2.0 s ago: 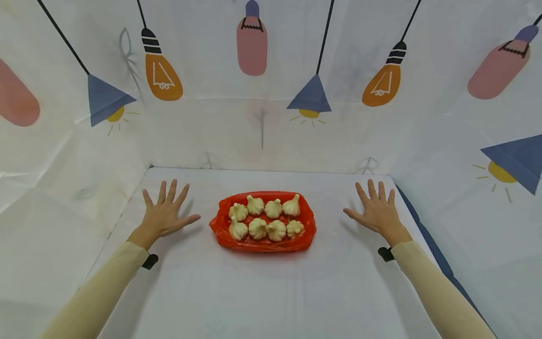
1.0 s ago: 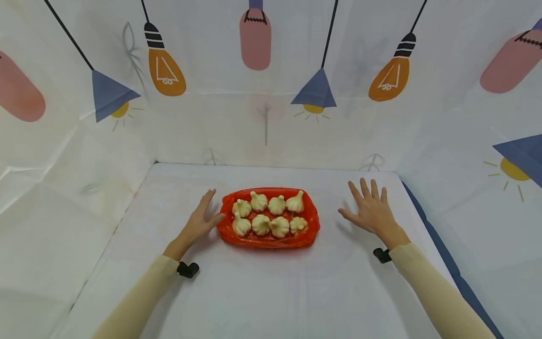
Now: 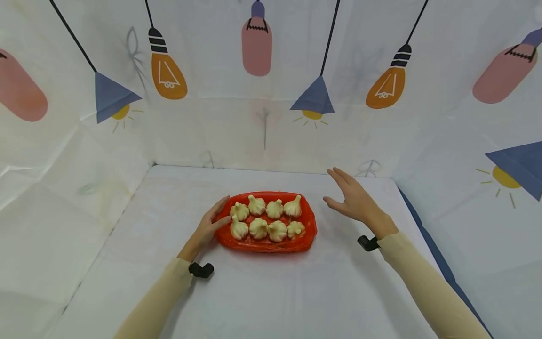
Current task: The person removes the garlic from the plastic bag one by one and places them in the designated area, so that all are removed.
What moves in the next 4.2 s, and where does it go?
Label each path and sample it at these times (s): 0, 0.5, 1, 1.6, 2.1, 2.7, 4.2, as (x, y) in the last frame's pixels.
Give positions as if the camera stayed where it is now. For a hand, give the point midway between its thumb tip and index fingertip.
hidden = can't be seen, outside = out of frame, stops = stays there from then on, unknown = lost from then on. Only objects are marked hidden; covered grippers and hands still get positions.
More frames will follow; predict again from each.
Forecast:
left hand: (229, 208) (232, 214) (233, 219) (234, 223) (232, 223) (235, 226) (235, 229)
right hand: (328, 185) (304, 185) (284, 188) (262, 186) (248, 187) (237, 199) (239, 216)

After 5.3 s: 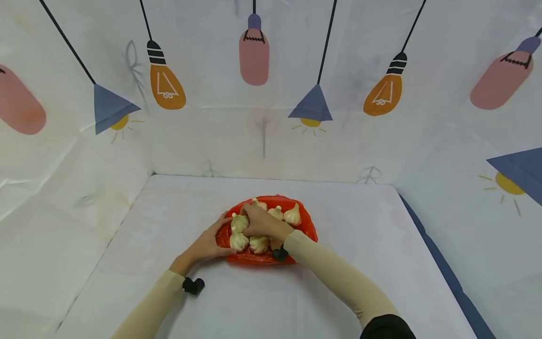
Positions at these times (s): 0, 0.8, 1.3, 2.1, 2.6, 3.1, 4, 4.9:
white garlic bulb: (240, 223) (237, 218) (240, 211) (256, 204) (277, 195) (305, 194) (326, 207) (327, 214)
right hand: (242, 227) (238, 222) (242, 215) (259, 205) (282, 197) (310, 198) (331, 210) (332, 217)

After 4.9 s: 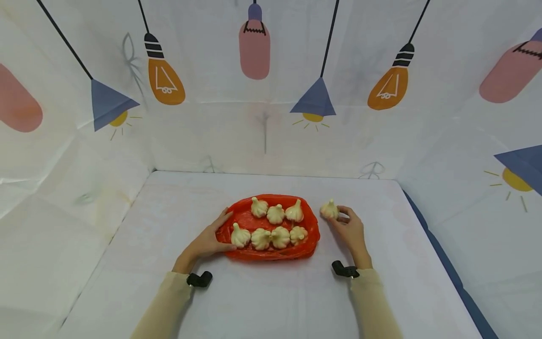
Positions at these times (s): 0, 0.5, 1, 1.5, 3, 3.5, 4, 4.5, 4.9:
right hand: (335, 214) (332, 212) (329, 210) (329, 211) (321, 218) (298, 216) (274, 209) (263, 205) (260, 206)

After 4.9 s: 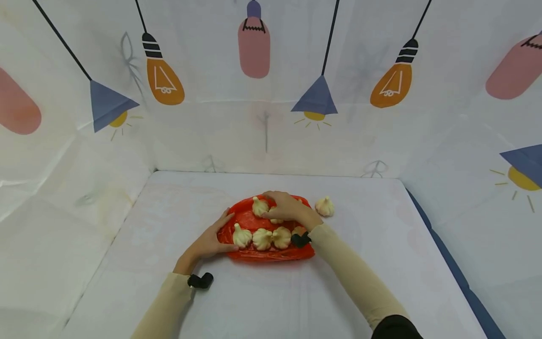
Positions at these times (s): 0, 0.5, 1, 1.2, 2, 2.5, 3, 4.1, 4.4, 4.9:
white garlic bulb: (260, 207) (260, 207) (259, 207) (259, 207) (259, 208) (261, 205) (265, 201) (272, 200) (279, 197) (298, 192)
right hand: (261, 206) (259, 206) (259, 207) (259, 208) (260, 209) (262, 207) (266, 203) (275, 202) (284, 200) (304, 195)

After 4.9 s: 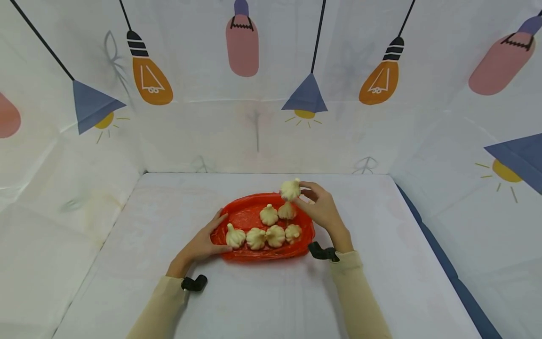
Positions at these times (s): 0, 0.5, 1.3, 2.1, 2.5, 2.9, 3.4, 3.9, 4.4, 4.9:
white garlic bulb: (290, 190) (309, 187) (329, 189) (340, 201) (338, 204) stops
right hand: (296, 193) (316, 191) (336, 194) (346, 205) (345, 207) stops

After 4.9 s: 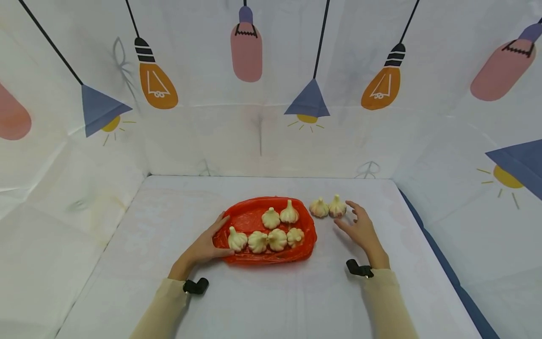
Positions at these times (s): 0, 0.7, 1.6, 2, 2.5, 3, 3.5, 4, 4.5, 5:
right hand: (343, 212) (327, 205) (263, 212) (246, 218) (240, 230) (237, 239) (237, 241) stops

